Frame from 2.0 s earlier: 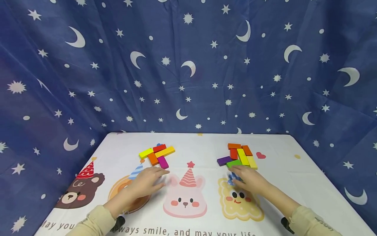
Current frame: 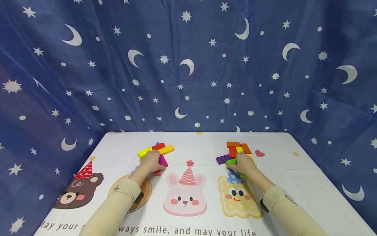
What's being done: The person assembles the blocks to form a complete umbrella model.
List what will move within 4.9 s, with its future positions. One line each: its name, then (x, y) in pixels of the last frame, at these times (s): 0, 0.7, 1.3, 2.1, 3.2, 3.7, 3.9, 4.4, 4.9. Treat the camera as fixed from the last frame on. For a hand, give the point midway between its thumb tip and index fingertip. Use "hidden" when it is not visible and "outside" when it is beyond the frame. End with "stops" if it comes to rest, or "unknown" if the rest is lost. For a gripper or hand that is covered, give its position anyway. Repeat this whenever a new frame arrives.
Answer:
magenta block: (163, 161) (163, 161) (164, 161) (166, 163) (194, 189) (199, 189) (198, 182) (197, 179) (198, 184)
green block: (232, 162) (231, 162) (233, 162) (234, 160) (217, 162) (213, 163) (214, 164) (215, 173) (205, 203)
left hand: (162, 163) (163, 164) (162, 164) (167, 165) (195, 190) (201, 190) (199, 183) (198, 180) (199, 185)
right hand: (231, 166) (231, 166) (233, 165) (233, 162) (216, 162) (212, 163) (213, 164) (214, 174) (204, 202)

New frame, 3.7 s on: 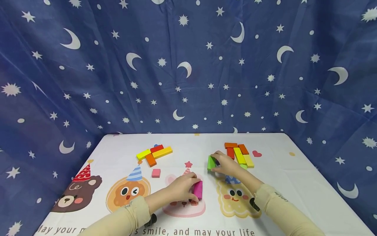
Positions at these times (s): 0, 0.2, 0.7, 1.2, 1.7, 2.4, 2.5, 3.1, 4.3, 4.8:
magenta block: (198, 189) (197, 183) (195, 180) (197, 184) stops
green block: (211, 163) (213, 165) (213, 174) (204, 203) (198, 217) (196, 206) (195, 206) (196, 205) (197, 205) (198, 202)
left hand: (199, 191) (198, 184) (197, 181) (197, 186) (197, 185) (197, 186) (197, 186) (196, 185) (192, 197) (199, 209)
right hand: (210, 163) (212, 165) (212, 174) (203, 202) (197, 218) (196, 209) (195, 208) (196, 207) (196, 206) (196, 183)

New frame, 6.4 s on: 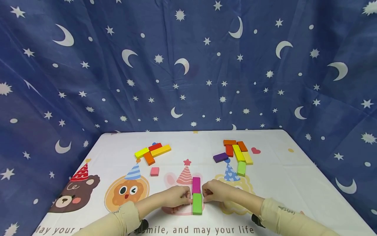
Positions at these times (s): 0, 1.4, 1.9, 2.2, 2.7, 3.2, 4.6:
left hand: (189, 201) (190, 212) (191, 212) (193, 212) (194, 212) (193, 200) (200, 196)
right hand: (205, 199) (191, 182) (192, 183) (192, 184) (191, 184) (203, 167) (220, 157)

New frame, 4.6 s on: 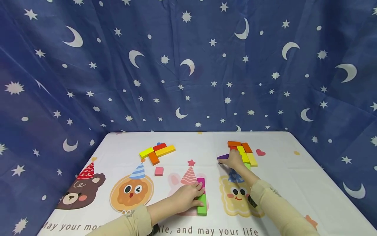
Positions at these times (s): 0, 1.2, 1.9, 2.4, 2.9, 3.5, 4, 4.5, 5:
purple block: (224, 158) (223, 158) (216, 161) (208, 163) (203, 167) (200, 169) stops
right hand: (225, 158) (224, 160) (216, 161) (208, 163) (203, 167) (200, 168) (200, 169) (196, 168) (197, 169)

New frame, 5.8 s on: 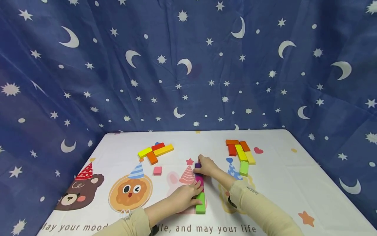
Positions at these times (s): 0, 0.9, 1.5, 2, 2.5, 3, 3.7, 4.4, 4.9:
long yellow block: (241, 153) (241, 153) (241, 153) (241, 153) (240, 151) (239, 151) (239, 150) (231, 147) (221, 151)
left hand: (203, 195) (203, 196) (203, 192) (203, 185) stops
right hand: (195, 168) (197, 166) (207, 165) (223, 159) (239, 154) (240, 155) (240, 155) (234, 150) (223, 152)

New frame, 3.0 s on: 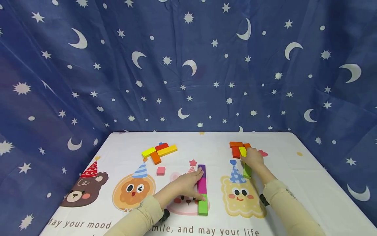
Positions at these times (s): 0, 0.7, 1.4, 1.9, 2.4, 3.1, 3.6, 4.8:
long yellow block: (243, 153) (243, 153) (235, 149) (225, 153) (217, 160) (212, 161) stops
right hand: (244, 157) (244, 157) (237, 152) (227, 154) (220, 160) (214, 162) stops

